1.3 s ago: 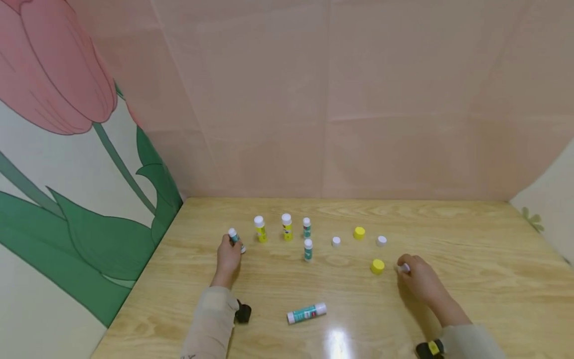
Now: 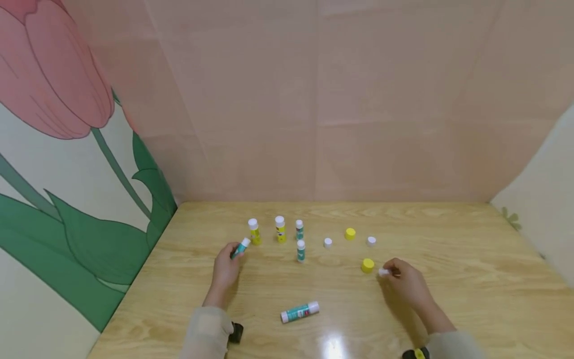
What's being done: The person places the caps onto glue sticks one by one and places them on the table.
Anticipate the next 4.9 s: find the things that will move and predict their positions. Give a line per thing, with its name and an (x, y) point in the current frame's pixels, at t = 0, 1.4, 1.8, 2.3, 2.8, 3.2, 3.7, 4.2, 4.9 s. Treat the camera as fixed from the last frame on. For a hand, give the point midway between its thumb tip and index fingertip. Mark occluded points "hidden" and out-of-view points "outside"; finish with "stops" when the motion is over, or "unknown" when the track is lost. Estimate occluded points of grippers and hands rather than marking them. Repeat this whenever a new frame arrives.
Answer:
teal glue stick: (240, 248) (260, 258) (266, 258) (270, 262) (272, 264) (274, 265) (276, 266) (281, 269) (284, 271)
white glue stick cap: (383, 272) (363, 274) (360, 275) (355, 276) (352, 276) (352, 277) (350, 277) stops
left hand: (256, 249) (276, 256) (282, 257) (285, 259) (289, 261) (290, 264) (292, 265) (297, 267) (300, 270)
right hand: (398, 272) (379, 273) (375, 274) (371, 276) (368, 277) (367, 279) (366, 277) stops

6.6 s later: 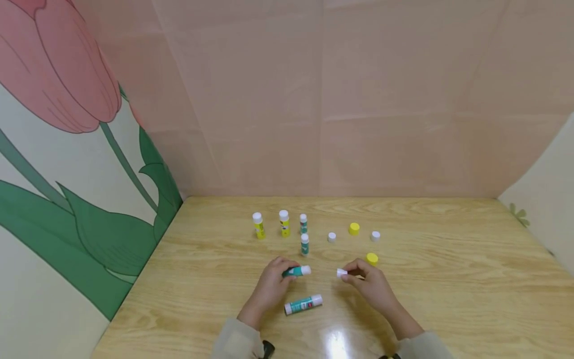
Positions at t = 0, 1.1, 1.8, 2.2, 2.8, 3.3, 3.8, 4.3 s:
teal glue stick: (297, 271) (301, 274) (304, 277) (306, 279) (308, 280) stops
white glue stick cap: (342, 273) (336, 274) (334, 277) (333, 279) (330, 279) stops
left hand: (313, 271) (317, 274) (320, 276) (322, 277) (324, 279) (325, 281) stops
right hand: (357, 275) (352, 276) (349, 279) (348, 280) (346, 280) stops

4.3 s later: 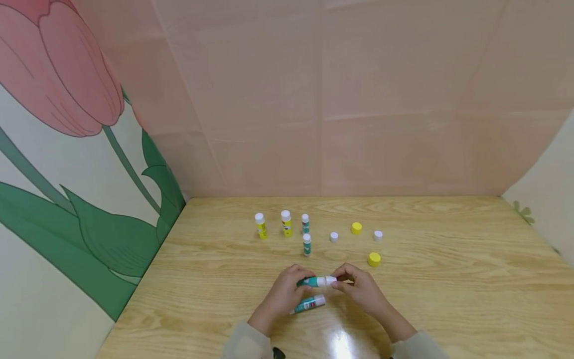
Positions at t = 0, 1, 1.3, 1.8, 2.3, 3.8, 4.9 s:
teal glue stick: (312, 282) (313, 285) (313, 286) (313, 287) (313, 288) (312, 289) (294, 286)
white glue stick cap: (330, 281) (330, 284) (329, 284) (328, 286) (327, 287) (325, 288) (304, 281)
left hand: (329, 282) (330, 284) (330, 285) (331, 287) (332, 288) (331, 289) (310, 289)
right hand: (345, 281) (345, 284) (345, 285) (343, 286) (343, 287) (340, 287) (358, 285)

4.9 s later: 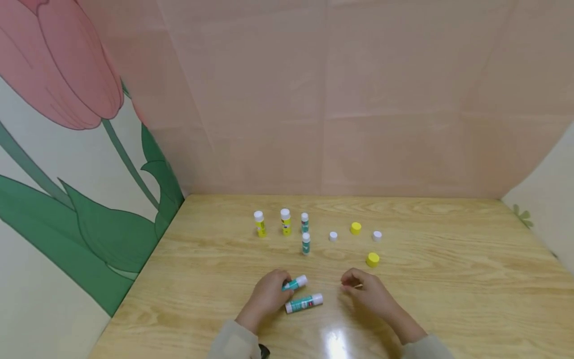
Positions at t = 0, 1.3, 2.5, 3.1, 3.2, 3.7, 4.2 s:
teal glue stick: (292, 285) (284, 288) (281, 293) stops
left hand: (308, 288) (297, 293) (302, 283) (309, 266) (309, 264) (314, 254) (317, 251)
right hand: (357, 285) (387, 272) (395, 255) (393, 249) (393, 248) (393, 240) (391, 237)

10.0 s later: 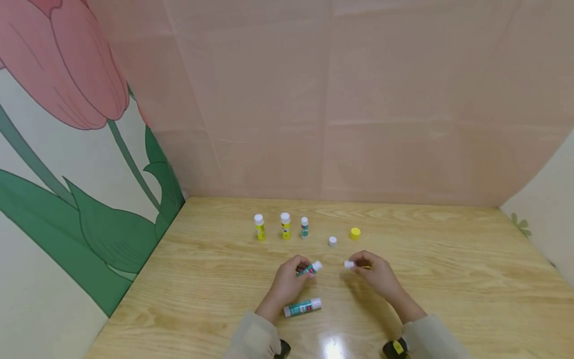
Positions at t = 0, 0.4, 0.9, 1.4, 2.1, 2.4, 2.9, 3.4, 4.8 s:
teal glue stick: (309, 269) (312, 272) (312, 273) (314, 274) (314, 276) (315, 277) (314, 277) (314, 279) (314, 285)
white glue stick cap: (349, 264) (345, 267) (341, 268) (338, 269) (334, 270) (333, 272) (330, 273) (328, 277) (327, 285)
left hand: (328, 270) (330, 273) (331, 273) (332, 276) (333, 276) (333, 277) (333, 278) (334, 280) (336, 286)
right hand: (365, 264) (361, 267) (357, 267) (354, 268) (349, 270) (347, 271) (345, 272) (345, 275) (344, 284)

